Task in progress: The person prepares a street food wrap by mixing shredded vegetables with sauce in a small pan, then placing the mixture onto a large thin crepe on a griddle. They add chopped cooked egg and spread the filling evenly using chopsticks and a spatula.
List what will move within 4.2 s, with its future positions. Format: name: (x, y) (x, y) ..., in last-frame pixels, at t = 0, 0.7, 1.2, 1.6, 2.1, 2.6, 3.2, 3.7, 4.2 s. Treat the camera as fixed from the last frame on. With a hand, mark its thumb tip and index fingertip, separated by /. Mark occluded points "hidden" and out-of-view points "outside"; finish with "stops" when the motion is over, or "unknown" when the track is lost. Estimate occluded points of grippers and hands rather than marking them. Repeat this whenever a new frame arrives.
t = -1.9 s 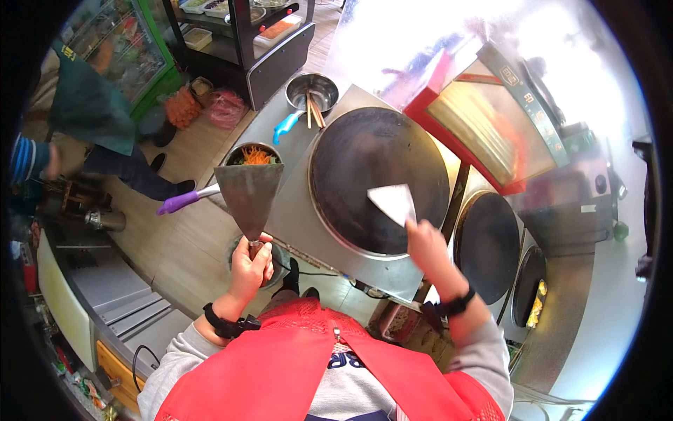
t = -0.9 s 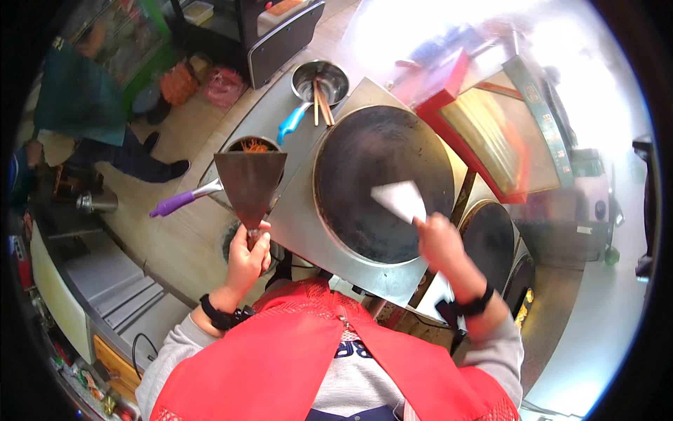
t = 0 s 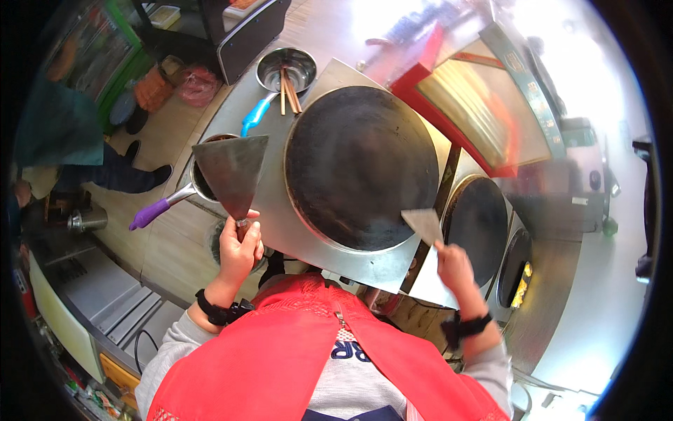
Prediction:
large triangular metal scraper: (233, 175) (242, 179) (233, 182) (212, 194) (223, 185) (216, 189) (258, 174) (256, 215) (260, 219)
small metal spatula with wooden handle: (425, 226) (442, 221) (399, 201) (404, 159) (395, 106) (326, 160) (419, 236) (430, 191) (370, 220)
left hand: (256, 224)/(255, 215) (267, 228)/(265, 219) (258, 230)/(258, 220) (237, 240)/(236, 230) (246, 236)/(246, 225) (242, 234)/(240, 223) (274, 226)/(274, 214) (284, 260)/(279, 245) (282, 269)/(282, 254)
right hand: (441, 254)/(436, 248) (462, 240)/(454, 232) (423, 229)/(414, 219) (428, 187)/(423, 178) (412, 120)/(406, 113) (357, 192)/(349, 174) (427, 266)/(425, 262) (452, 209)/(444, 198) (392, 240)/(384, 227)

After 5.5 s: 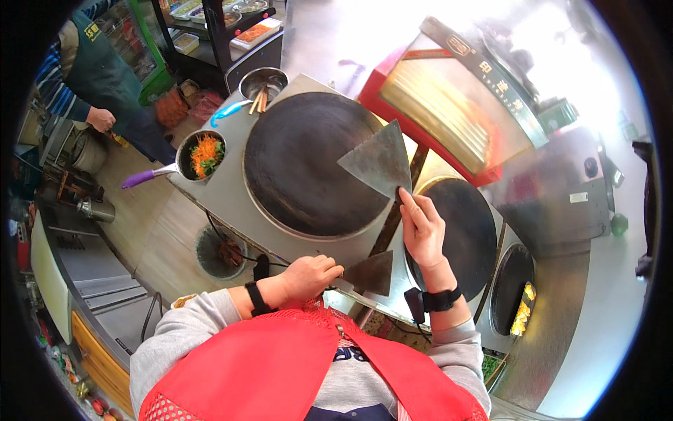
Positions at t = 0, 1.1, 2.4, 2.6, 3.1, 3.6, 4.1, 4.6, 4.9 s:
large triangular metal scraper: (383, 164) (352, 231) (214, 253) (198, 257) (200, 266) (228, 188) (205, 231) (215, 237) (198, 232)
small metal spatula with wooden handle: (367, 274) (345, 265) stops
crumpled white tissue: hidden (239, 222) (193, 223) (184, 231) (193, 231) (214, 262) (203, 222) (195, 231) (160, 230)
left hand: (329, 279)/(339, 271) (239, 221)/(239, 226) (184, 231)/(180, 234) (180, 240)/(180, 240) (195, 241)/(193, 242) (214, 267)/(211, 269) (204, 229)/(195, 220) (192, 243)/(189, 239) (161, 235)/(157, 226)
right hand: (404, 207)/(402, 190) (391, 264)/(385, 249) (283, 258)/(260, 251) (258, 256)/(238, 252) (260, 263)/(238, 259) (274, 214)/(259, 200) (248, 239)/(236, 228) (248, 246)/(250, 239) (244, 241)/(238, 251)

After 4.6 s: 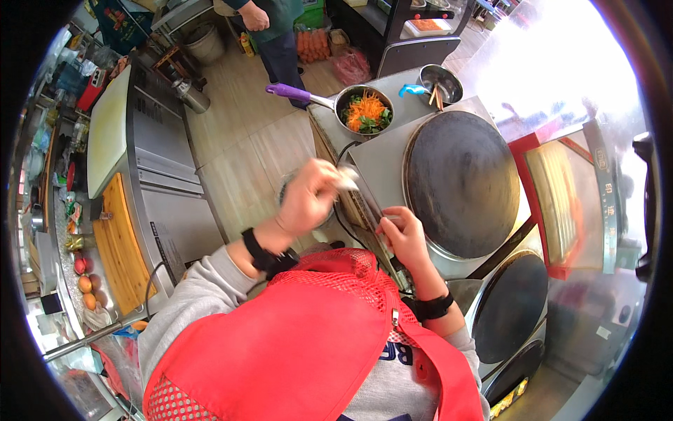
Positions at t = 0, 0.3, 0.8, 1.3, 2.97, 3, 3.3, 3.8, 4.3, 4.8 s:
large triangular metal scraper: (366, 198) (361, 185) (443, 218) (459, 296) (467, 288) (467, 288) (467, 288) (467, 288) (467, 288) hidden
crumpled white tissue: (345, 179) (299, 155) (301, 173) (345, 199) (382, 254) (381, 253) (383, 251) hidden hidden hidden
left hand: (332, 188)/(336, 183) (295, 160)/(300, 149) (297, 175)/(296, 170) (345, 194)/(341, 191) (381, 247)/(380, 252) (382, 247)/(380, 252) (381, 246)/(379, 254) (388, 215)/(426, 206) (335, 273)/(334, 206) (272, 63)/(284, 45)
right hand: (383, 221)/(384, 215) (387, 216)/(376, 221) (446, 255)/(441, 251) (449, 326)/(456, 326) (535, 411)/(542, 410) (537, 410)/(541, 413) unknown

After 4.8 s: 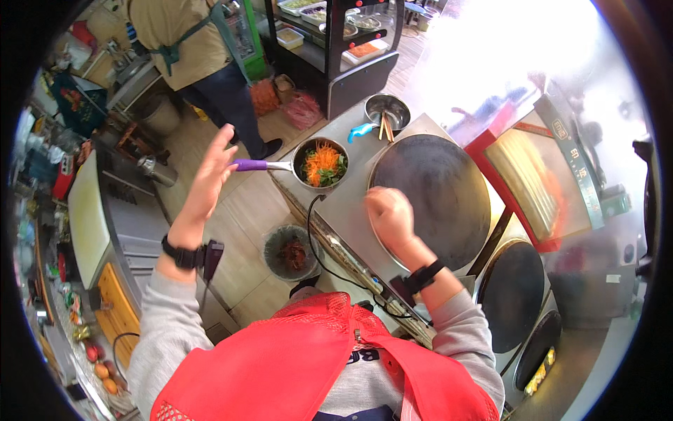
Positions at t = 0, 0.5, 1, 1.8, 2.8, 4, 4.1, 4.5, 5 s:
purple-handled saucepan of vegetables: (321, 163) (324, 169) (327, 174) (308, 150) outside outside outside outside outside
pair of wooden chopsticks: (388, 127) (388, 127) (388, 129) (415, 107) outside outside stops
left hand: (222, 153)/(229, 126) (257, 193)/(263, 183) (282, 200)/(296, 193) (276, 188)/(287, 176) outside outside stops
right hand: (370, 208)/(368, 206) (386, 152)/(390, 138) (387, 151)/(385, 148) (433, 127)/(434, 123) outside outside outside outside outside

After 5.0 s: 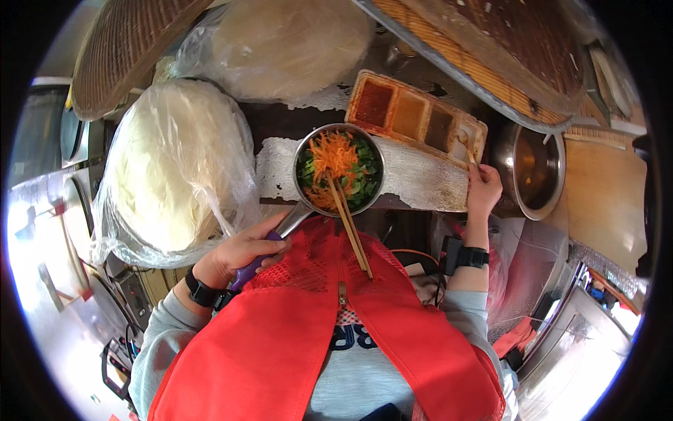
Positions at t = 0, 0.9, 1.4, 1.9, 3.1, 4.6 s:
purple-handled saucepan of vegetables: (339, 171) (345, 169) (345, 169) (345, 169) (348, 169) (378, 179)
small seasoning spoon: (469, 151) (398, 113) (386, 157) (395, 114) (417, 120) (438, 142)
left hand: (286, 246)/(300, 212) (296, 248)/(307, 212) (297, 246)/(310, 212) (296, 248)/(308, 210) (300, 247)/(312, 212) (324, 249)/(336, 215)
right hand: (472, 166)/(476, 169) (425, 116)/(421, 117) (418, 159)/(417, 152) (417, 124)/(417, 123) (433, 127)/(433, 125) (453, 146)/(454, 143)

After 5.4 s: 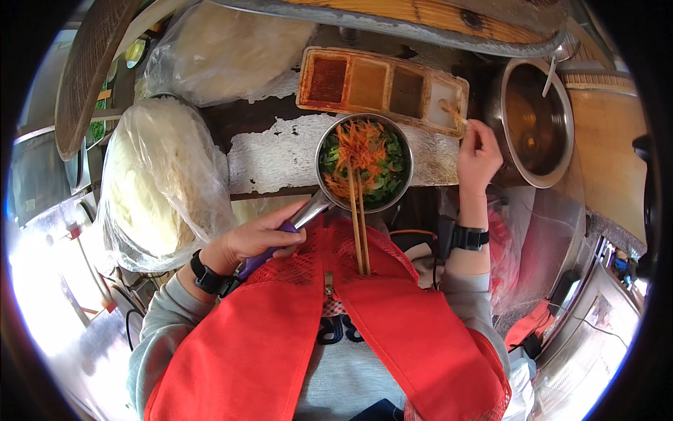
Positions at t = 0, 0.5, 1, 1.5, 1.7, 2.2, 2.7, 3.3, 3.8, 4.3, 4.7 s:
purple-handled saucepan of vegetables: (364, 163) (378, 165) (378, 167) (375, 166) (371, 166) (371, 166) (374, 167) (377, 169) (425, 183) (465, 183) (481, 181)
small seasoning spoon: (454, 114) (457, 124) (462, 122) (437, 130) (428, 156) (432, 140) (447, 123) (458, 124) (450, 125) stops
metal ladle: (552, 69) (552, 69) (552, 69) (552, 69) (552, 69) (552, 69) (552, 69) (552, 69) (552, 69) (559, 120) (562, 172)
left hand: (303, 242)/(318, 202) (313, 241)/(327, 202) (312, 245)/(326, 206) (311, 242)/(326, 206) (308, 244)/(322, 203) (306, 242)/(322, 201) (308, 242)/(323, 202) (310, 244)/(328, 207) (351, 233)/(368, 202) (397, 226)/(413, 200) (416, 221)/(429, 199)
right hand: (470, 127)/(472, 122) (473, 143)/(470, 141) (479, 144)/(478, 142) (461, 150)/(459, 148) (458, 170)/(459, 167) (461, 165)/(463, 161) (468, 133)/(466, 132) (474, 142)/(475, 139) (540, 90)/(547, 98) (547, 102)/(550, 104) (567, 189)/(565, 196)

